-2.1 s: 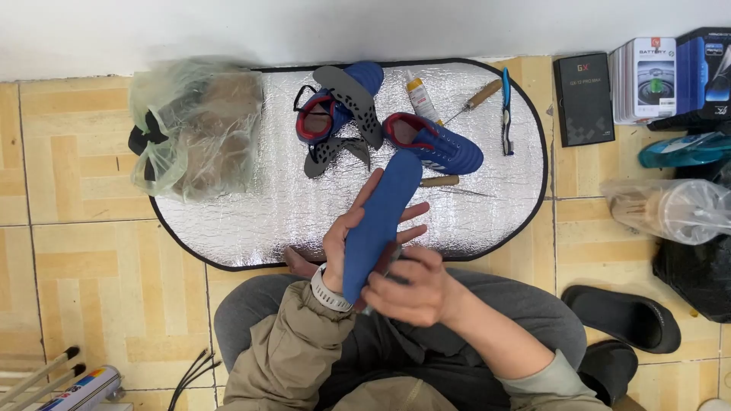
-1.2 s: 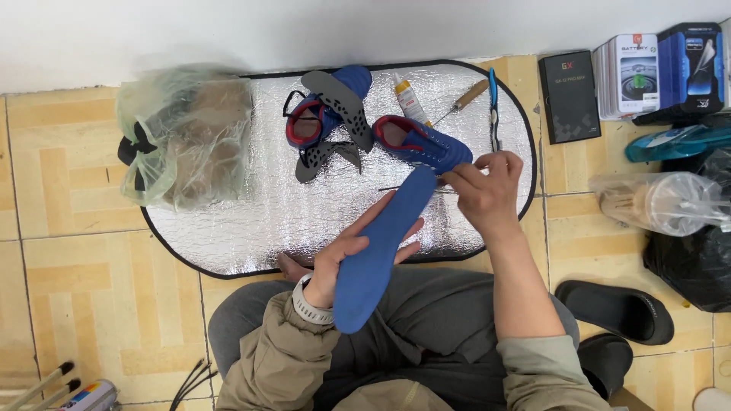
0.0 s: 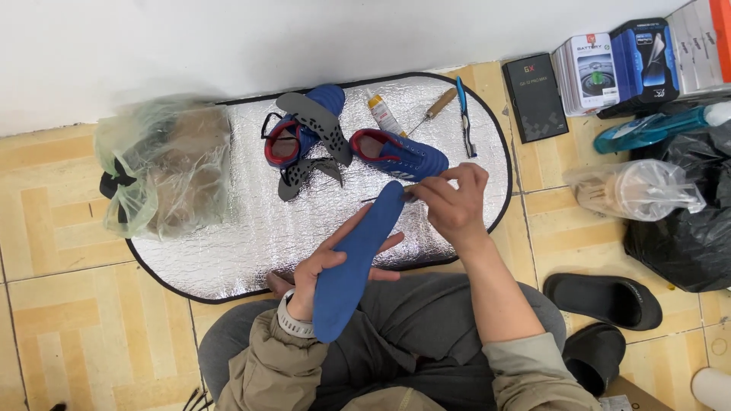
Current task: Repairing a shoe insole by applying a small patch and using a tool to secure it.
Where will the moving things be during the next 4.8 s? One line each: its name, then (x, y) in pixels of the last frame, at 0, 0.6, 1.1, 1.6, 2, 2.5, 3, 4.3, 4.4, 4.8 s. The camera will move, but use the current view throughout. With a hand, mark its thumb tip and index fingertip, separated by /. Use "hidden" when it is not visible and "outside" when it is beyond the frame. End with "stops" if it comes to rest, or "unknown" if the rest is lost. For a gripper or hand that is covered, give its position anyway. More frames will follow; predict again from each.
small dark red sandpaper strip: (410, 193) (409, 204) (396, 215) hidden hidden hidden hidden hidden hidden hidden
right hand: (420, 184)/(409, 188) (405, 217)/(384, 217) (375, 243)/(370, 239) (410, 186)/(404, 189) (412, 192)/(403, 194) (411, 195)/(400, 198) (409, 198)/(400, 201) (406, 202)/(400, 206) stops

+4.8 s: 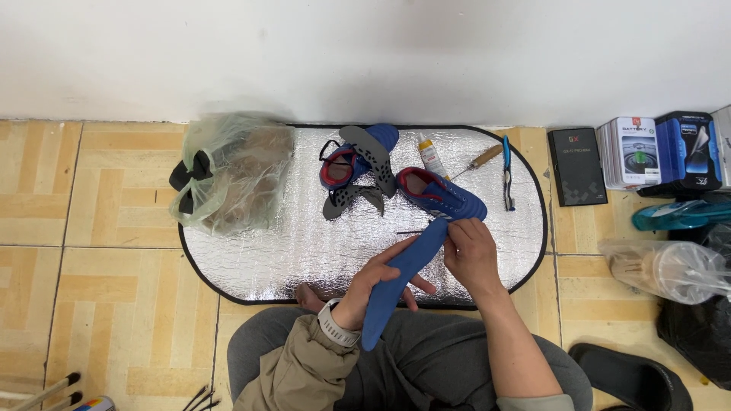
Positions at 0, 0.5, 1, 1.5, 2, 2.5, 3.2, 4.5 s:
blue shoe insole: (399, 273) (399, 275) (399, 275) (399, 275) (399, 276) (400, 276) (399, 278) (384, 304)
left hand: (397, 271)/(424, 234) (397, 272)/(424, 233) (398, 272)/(423, 234) (398, 273)/(424, 234) (400, 272)/(424, 234) (400, 272)/(424, 234) (397, 277)/(423, 240) (391, 274)/(418, 248)
right hand: (448, 232)/(443, 234) (448, 232)/(443, 234) (448, 232)/(443, 234) (448, 232)/(443, 234) (447, 233)/(442, 235) (448, 234)/(443, 234) (445, 240)/(440, 233) (433, 266)/(424, 258)

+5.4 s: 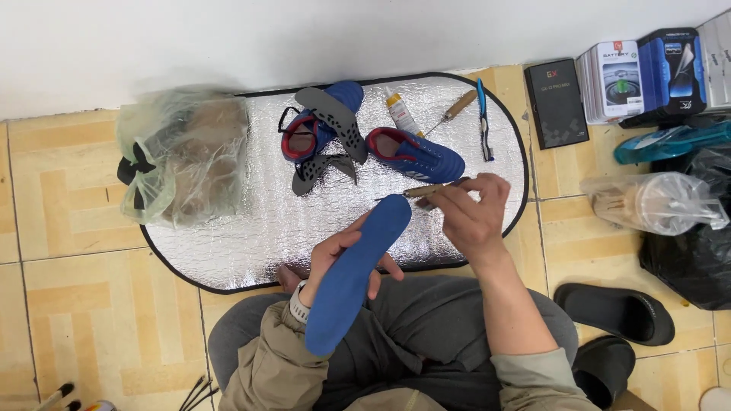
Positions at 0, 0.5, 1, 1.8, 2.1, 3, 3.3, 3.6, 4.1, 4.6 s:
blue shoe insole: (356, 268) (356, 272) (362, 275) (358, 276) (360, 278) (359, 282) (359, 280) (342, 279) (358, 273) (359, 281)
small dark red sandpaper strip: (439, 194) (416, 214) (447, 173) (423, 204) (417, 211) (414, 229) (418, 224) (445, 194) (396, 230) (439, 187)
left hand: (353, 235)/(386, 207) (360, 236)/(387, 209) (365, 248)/(396, 213) (362, 247)/(388, 208) (362, 246)/(388, 210) (361, 247)/(390, 211) (357, 243)/(387, 208) (338, 249)/(380, 210) (360, 242)/(387, 206) (360, 251)/(393, 213)
right hand: (442, 193)/(433, 194) (404, 241)/(393, 237) (428, 174)/(427, 182) (405, 228)/(394, 225) (410, 255)/(392, 237) (412, 249)/(401, 235) (404, 251)/(393, 248) (458, 187)/(449, 185) (382, 282)/(373, 258) (445, 173)/(436, 183)

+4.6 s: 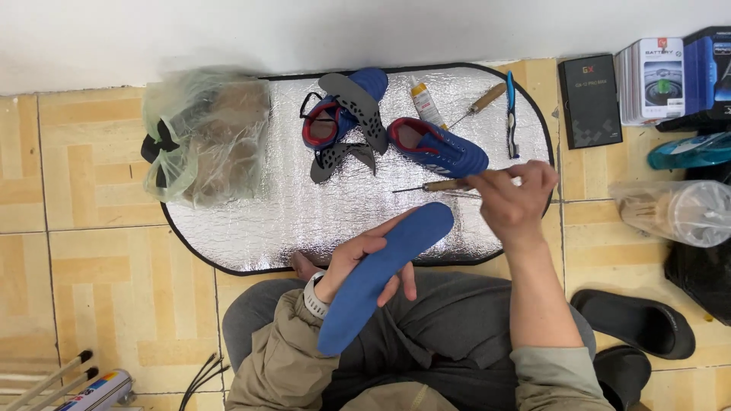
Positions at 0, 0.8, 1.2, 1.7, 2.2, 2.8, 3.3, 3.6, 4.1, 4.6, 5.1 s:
blue shoe insole: (377, 272) (382, 247) (387, 274) (395, 274) (402, 271) (397, 265) (402, 265) (390, 256) (379, 216) (375, 231) (376, 232)
small dark red sandpaper strip: (468, 183) (450, 192) (399, 229) hidden hidden hidden hidden (453, 193) (443, 220) (420, 207) (416, 199)
left hand: (380, 242)/(416, 205) (353, 200)/(395, 208) (364, 200)/(425, 218) (383, 217)/(427, 207) (387, 225)/(426, 196) (376, 218)/(406, 187) (385, 228)/(412, 193) (353, 219)/(387, 184) (376, 206)/(385, 214) (368, 197)/(374, 207) (367, 201)/(382, 213)
right hand: (477, 169)/(466, 178) (445, 192)/(448, 186) (410, 228)/(399, 227) (420, 220)/(414, 216) (408, 225)/(404, 218) (416, 225)/(412, 213) (415, 215)/(410, 209) (444, 199)/(442, 197) (428, 220)/(423, 220) (414, 212)/(418, 204) (434, 203)/(430, 189)

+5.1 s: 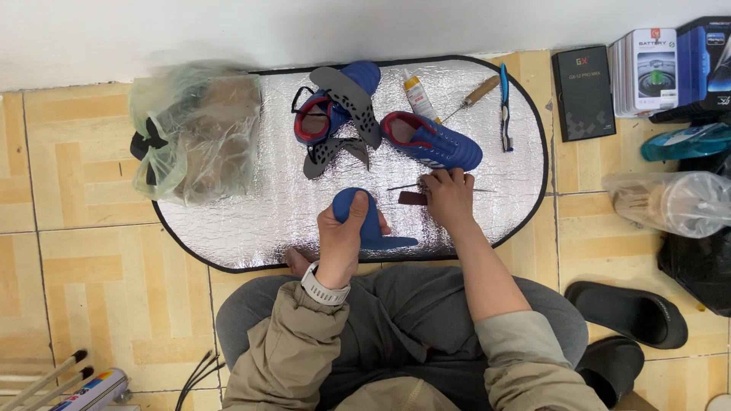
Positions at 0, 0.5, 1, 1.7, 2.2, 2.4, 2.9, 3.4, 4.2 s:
blue shoe insole: (369, 225) (362, 217) (364, 225) (361, 211) (379, 210) (376, 208) (403, 193) (410, 196) (413, 193)
wooden-handled awl with thin dark shaft: (423, 183) (415, 177) (357, 165) (341, 191) (350, 186) (353, 183) (362, 178) (368, 178) (372, 171)
left hand: (359, 194)/(374, 206) (358, 194)/(365, 200) (312, 202)/(359, 168) (334, 209)/(371, 172) (366, 213)/(371, 186) (369, 218)/(371, 187) (378, 228)/(385, 178) (386, 234)/(394, 184) (385, 227)/(385, 185)
right hand: (429, 193)/(424, 180) (428, 188)/(427, 177) (407, 198)/(388, 179) (383, 227)/(373, 209) (400, 199)/(394, 186) (391, 204)/(388, 196) (402, 223)/(390, 203) (402, 224)/(391, 204) (402, 209)/(385, 203)

